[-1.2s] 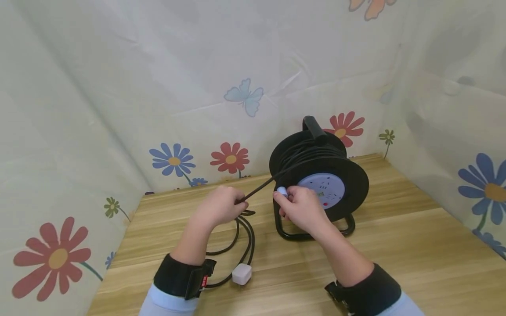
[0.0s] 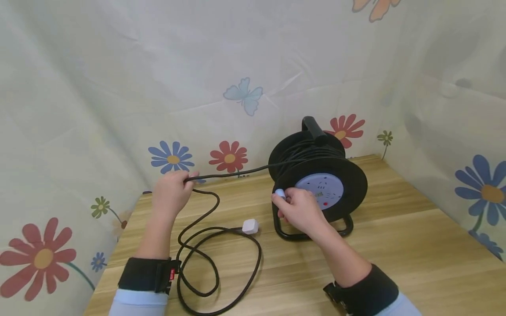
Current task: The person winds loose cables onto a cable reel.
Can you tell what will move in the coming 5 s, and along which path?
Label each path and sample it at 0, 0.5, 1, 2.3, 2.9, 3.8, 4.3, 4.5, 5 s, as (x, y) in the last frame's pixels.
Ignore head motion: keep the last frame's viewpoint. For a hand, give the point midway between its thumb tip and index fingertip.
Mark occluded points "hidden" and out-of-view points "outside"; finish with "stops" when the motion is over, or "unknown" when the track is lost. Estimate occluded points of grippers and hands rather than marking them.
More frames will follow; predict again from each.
black power cable with white plug: (207, 229) (203, 225) (200, 219) (191, 203) (196, 210) (210, 207) (215, 204) (218, 203) (227, 201)
left hand: (195, 183) (175, 187) (159, 202) (167, 217) (183, 217) (200, 217) (206, 215) (209, 214) (219, 209)
right hand: (280, 200) (279, 200) (279, 198) (280, 192) (287, 182) (307, 175) (316, 171) (319, 171) (331, 171)

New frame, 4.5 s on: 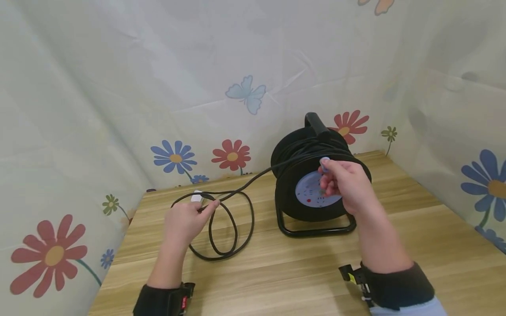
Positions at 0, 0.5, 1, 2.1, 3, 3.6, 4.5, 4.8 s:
black power cable with white plug: (221, 201) (231, 198) (243, 203) (258, 225) (260, 222) (261, 217) stops
left hand: (213, 211) (223, 206) (239, 205) (269, 196) (278, 184) (277, 179) (280, 186) (278, 185)
right hand: (323, 167) (335, 167) (352, 173) (364, 200) (360, 210) (357, 212) (353, 213) (352, 214)

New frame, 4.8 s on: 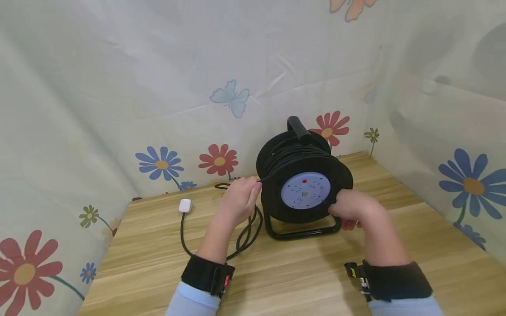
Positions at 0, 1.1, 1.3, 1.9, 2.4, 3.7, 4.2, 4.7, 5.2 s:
black power cable with white plug: (249, 221) (218, 208) (208, 207) (201, 208) (196, 208) (182, 217) (202, 208) (207, 203) (211, 203)
left hand: (263, 188) (219, 189) (211, 191) (201, 194) (181, 199) (171, 201) (189, 201) (196, 201) (201, 201)
right hand: (336, 214) (335, 215) (337, 215) (338, 214) (337, 215) (331, 218) (331, 218) (326, 220) (315, 222)

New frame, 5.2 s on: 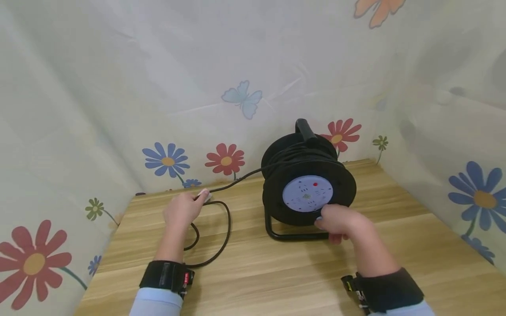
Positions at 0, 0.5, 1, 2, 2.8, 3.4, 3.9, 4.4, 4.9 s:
black power cable with white plug: (217, 203) (220, 203) (229, 202) (237, 202) (248, 203) (246, 218) (254, 216) (249, 207) (232, 197)
left hand: (208, 200) (214, 201) (223, 201) (234, 200) (244, 193) (254, 184) (265, 180) (250, 193) (228, 198)
right hand: (323, 227) (315, 228) (305, 230) (291, 229) (276, 224) (268, 215) (266, 203) (265, 204) (266, 208)

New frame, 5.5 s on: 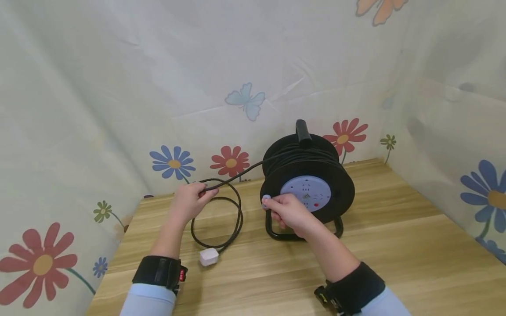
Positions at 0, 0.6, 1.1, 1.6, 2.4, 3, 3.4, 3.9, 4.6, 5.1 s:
black power cable with white plug: (221, 197) (211, 208) (201, 204) (201, 203) (207, 200) (223, 193) (230, 191) (236, 190) (242, 190) (251, 196)
left hand: (214, 195) (190, 200) (170, 207) (175, 208) (197, 203) (213, 200) (221, 199) (229, 198) (240, 196) (250, 190)
right hand: (267, 204) (266, 203) (267, 200) (267, 197) (275, 185) (287, 177) (297, 173) (309, 174) (325, 178) (335, 183)

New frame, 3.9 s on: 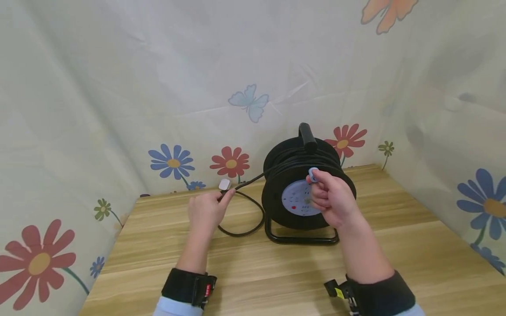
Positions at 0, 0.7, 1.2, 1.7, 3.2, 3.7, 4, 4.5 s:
black power cable with white plug: (237, 191) (244, 192) (253, 198) (256, 202) (227, 194) (203, 204) (186, 208) (185, 209)
left hand: (231, 200) (241, 198) (252, 192) (263, 191) (217, 199) (186, 206) (166, 211) (177, 209)
right hand: (314, 177) (329, 182) (338, 187) (352, 196) (354, 201) (355, 203) (355, 202) (351, 218)

